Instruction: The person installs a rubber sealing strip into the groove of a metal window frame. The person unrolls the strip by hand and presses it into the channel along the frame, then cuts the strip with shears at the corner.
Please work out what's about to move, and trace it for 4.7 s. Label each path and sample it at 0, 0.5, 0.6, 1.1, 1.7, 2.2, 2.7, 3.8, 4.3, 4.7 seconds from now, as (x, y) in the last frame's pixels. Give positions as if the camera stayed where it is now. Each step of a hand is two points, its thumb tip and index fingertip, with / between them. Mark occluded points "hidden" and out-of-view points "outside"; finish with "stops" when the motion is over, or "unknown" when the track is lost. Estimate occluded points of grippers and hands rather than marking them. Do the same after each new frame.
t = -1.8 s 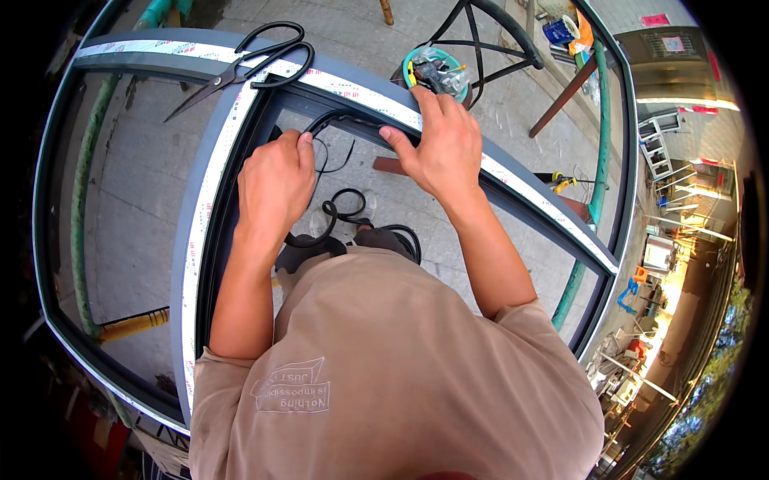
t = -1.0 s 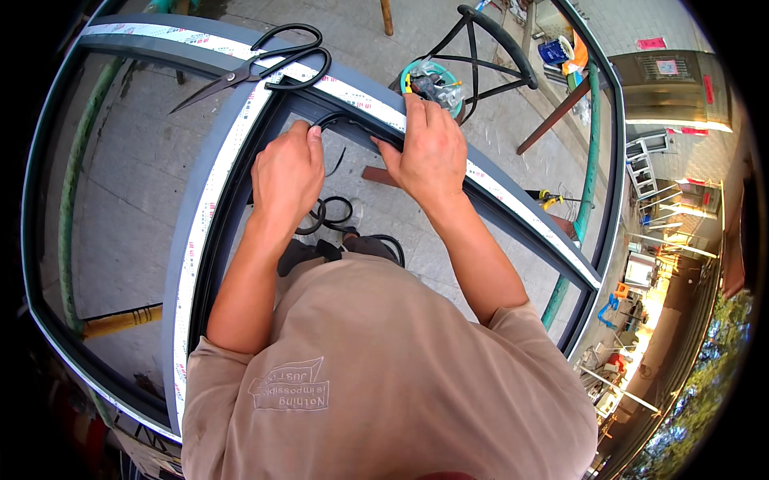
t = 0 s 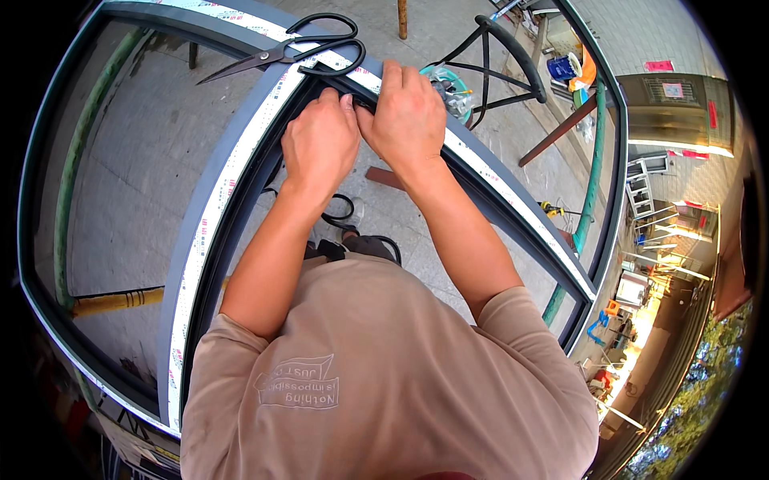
black-handled metal shears: (274, 54) (274, 54) (274, 54) (274, 54) (274, 54) (274, 54) (274, 54) (275, 56) (318, 36) (456, 83)
black rubber sealing strip: (356, 101) (366, 106) (364, 104) (359, 107) (353, 99) (341, 101) (316, 121) (316, 121) (316, 121) (322, 113)
left hand: (349, 98)/(334, 111) (353, 93)/(337, 109) (351, 95)/(335, 110) (349, 93)/(332, 106) (343, 92)/(323, 104) (351, 114)/(335, 100) unknown
right hand: (364, 105)/(389, 67) (358, 103)/(392, 58) (363, 104)/(392, 58) (378, 117)/(401, 65) (413, 148)/(441, 101) (465, 199)/(497, 158) (453, 188)/(482, 148) (324, 57)/(320, 30) (357, 59)/(360, 42) (456, 117)/(475, 105)

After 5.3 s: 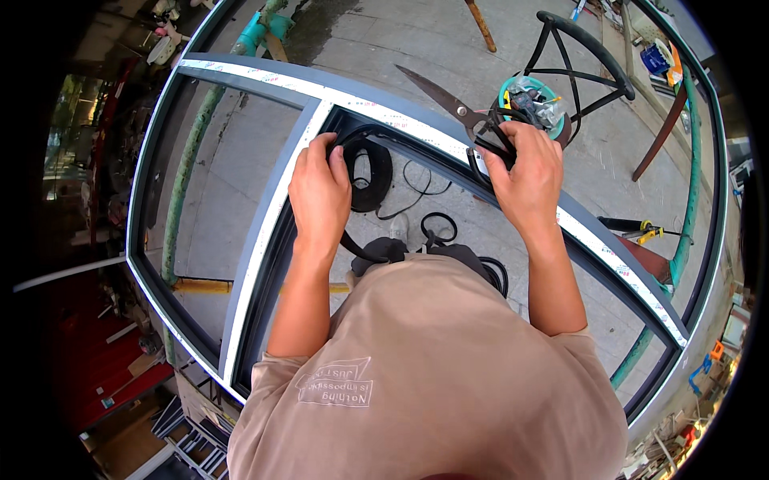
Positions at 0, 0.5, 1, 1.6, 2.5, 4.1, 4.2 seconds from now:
black-handled metal shears: (469, 116) (461, 119) (461, 119) (460, 119) (459, 120) (452, 128) (451, 128)
black rubber sealing strip: (345, 138) (334, 123) (302, 147) (298, 147) (291, 158) (289, 136) (289, 137)
left hand: (338, 148)/(332, 137) (323, 112)/(316, 108) (311, 118)/(306, 119) (309, 117)/(307, 120) (318, 133)/(309, 140) (309, 120)/(310, 111) (310, 120)/(311, 111)
right hand: (488, 154)/(505, 133) (481, 155)/(499, 135) (482, 157)/(501, 135) (480, 158)/(500, 135) (480, 157)/(499, 136) (479, 167)/(495, 141) (479, 166)/(495, 141)

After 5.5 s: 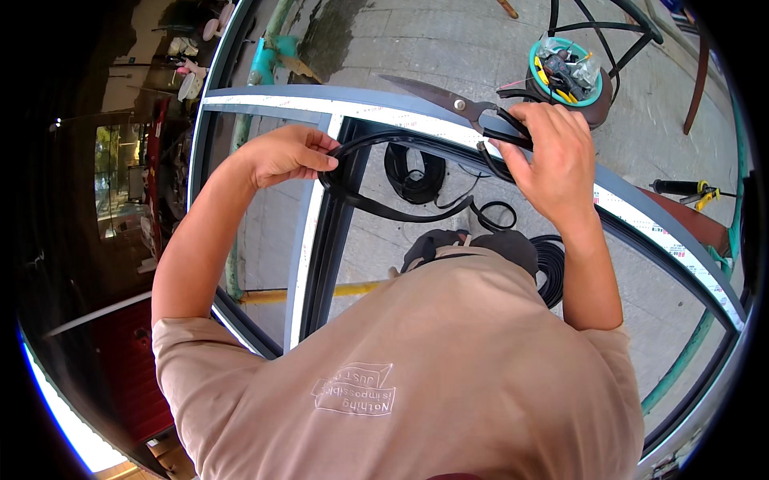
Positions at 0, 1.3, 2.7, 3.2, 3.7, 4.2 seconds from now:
black-handled metal shears: (467, 108) (466, 113) (432, 169) (397, 219) (383, 209) (377, 203)
black rubber sealing strip: (328, 176) (317, 173) (317, 155) (337, 152) (340, 163) (342, 164)
left hand: (337, 162)/(339, 153) (330, 149)/(330, 147) (330, 137)/(328, 129) (333, 161)/(327, 156) (340, 172)/(329, 166) (342, 178)/(333, 169)
right hand: (504, 142)/(516, 116) (502, 145)/(515, 121) (449, 214)/(458, 184) (398, 240)/(410, 251) (383, 235)/(393, 238) (372, 227)/(396, 234)

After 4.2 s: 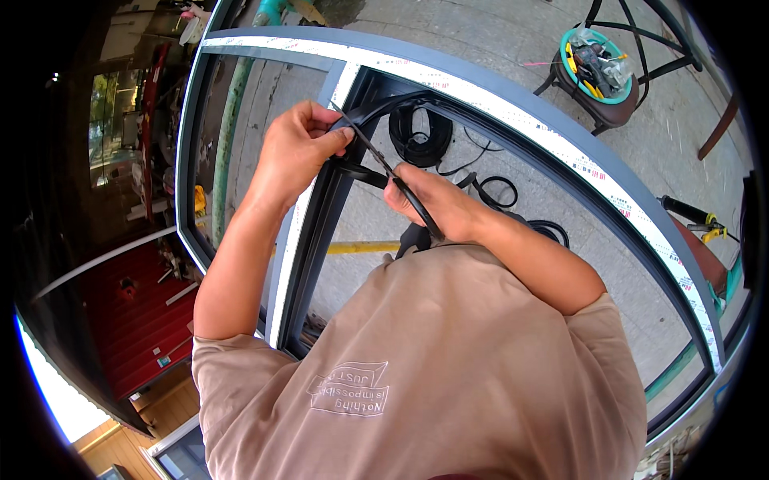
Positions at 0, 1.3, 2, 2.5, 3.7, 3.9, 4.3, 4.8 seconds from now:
black-handled metal shears: (386, 167) (396, 168) (559, 59) (572, 39) (572, 47) (571, 58) (576, 82) (585, 45)
black rubber sealing strip: (351, 119) (354, 123) (389, 97) (410, 90) (430, 92) (402, 85) (401, 77) (451, 53)
left hand: (348, 134)/(339, 124) (352, 141)/(332, 127) (392, 101)/(410, 115) (389, 77)/(414, 108) (410, 76)/(435, 107) (408, 84)/(423, 106) (420, 84)/(411, 92) (460, 76)/(457, 62)
right hand: (378, 194)/(401, 203) (389, 209)/(417, 202) (506, 132)/(545, 117) (538, 96)/(559, 99) (529, 107)/(563, 104) (528, 111)/(561, 105) (538, 99)/(566, 96) (566, 68)/(579, 71)

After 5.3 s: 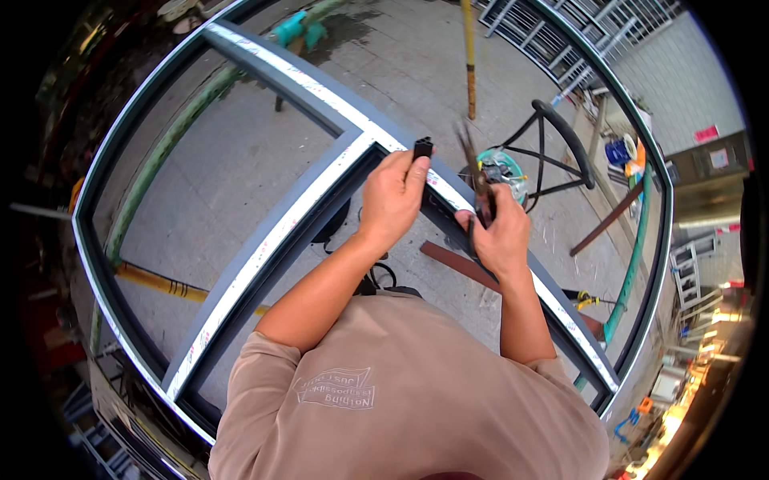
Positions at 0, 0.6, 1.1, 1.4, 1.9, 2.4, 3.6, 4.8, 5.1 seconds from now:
black-handled metal shears: (479, 186) (454, 179) (461, 182) (487, 163) (481, 171) (487, 172) (487, 158) (491, 167) (500, 155)
black rubber sealing strip: (423, 150) (427, 192) (426, 164) (427, 161) (428, 167) (430, 171) (434, 162) (427, 163) (429, 156)
left hand: (425, 159)/(427, 156) (427, 162)/(424, 164) (430, 163)/(430, 164) (428, 162)/(438, 166) (430, 163)/(439, 180) (432, 163)/(438, 182) (434, 159)/(438, 176) (428, 156)/(438, 174) (431, 157)/(440, 169)
right hand: (457, 212)/(486, 197) (432, 220)/(474, 192) (447, 219)/(486, 203) (469, 205)/(508, 184) (488, 207)/(517, 176) (495, 208)/(525, 178) (505, 193)/(530, 166) (503, 202)/(532, 176) (493, 199)/(530, 175)

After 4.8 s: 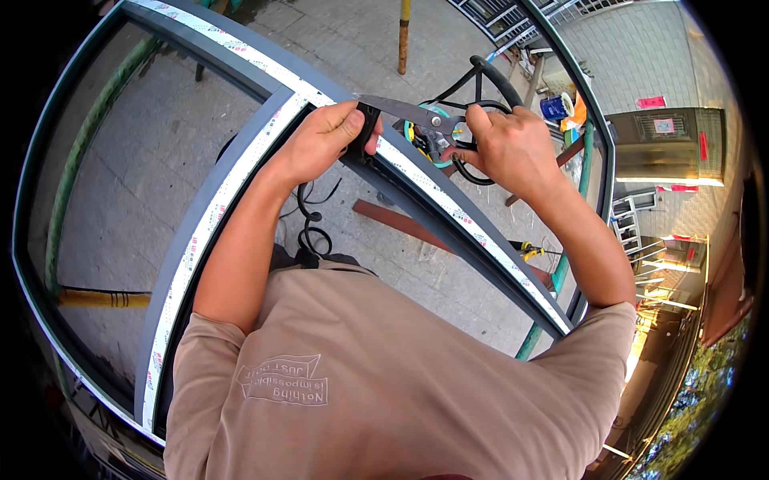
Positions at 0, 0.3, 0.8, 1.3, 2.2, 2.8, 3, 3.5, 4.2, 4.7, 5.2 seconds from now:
black-handled metal shears: (437, 122) (449, 110) (429, 134) (428, 125) (408, 157) (409, 163) (411, 164) (425, 142) (475, 181) (458, 181) (460, 176)
black rubber sealing strip: (367, 120) (368, 113) (370, 123) (369, 118) (351, 117) (357, 119) (360, 120) (360, 117) (319, 144) (314, 159) (321, 150)
left hand: (368, 113)/(379, 132) (371, 113)/(381, 126) (375, 127)/(372, 140) (375, 120)/(382, 124) (364, 121)/(370, 107) (367, 120)/(368, 113) (370, 121)/(372, 112) (369, 123)/(373, 116) (305, 131)/(314, 144) (303, 136)/(327, 152) (308, 122)/(330, 146)
right hand: (451, 160)/(483, 132) (442, 157)/(483, 131) (431, 177)/(472, 145) (430, 164)/(468, 138) (396, 199)/(442, 184) (402, 207)/(444, 193) (406, 205)/(446, 193) (411, 180)/(450, 170) (437, 194)/(472, 190) (425, 203)/(461, 188) (428, 198)/(462, 189)

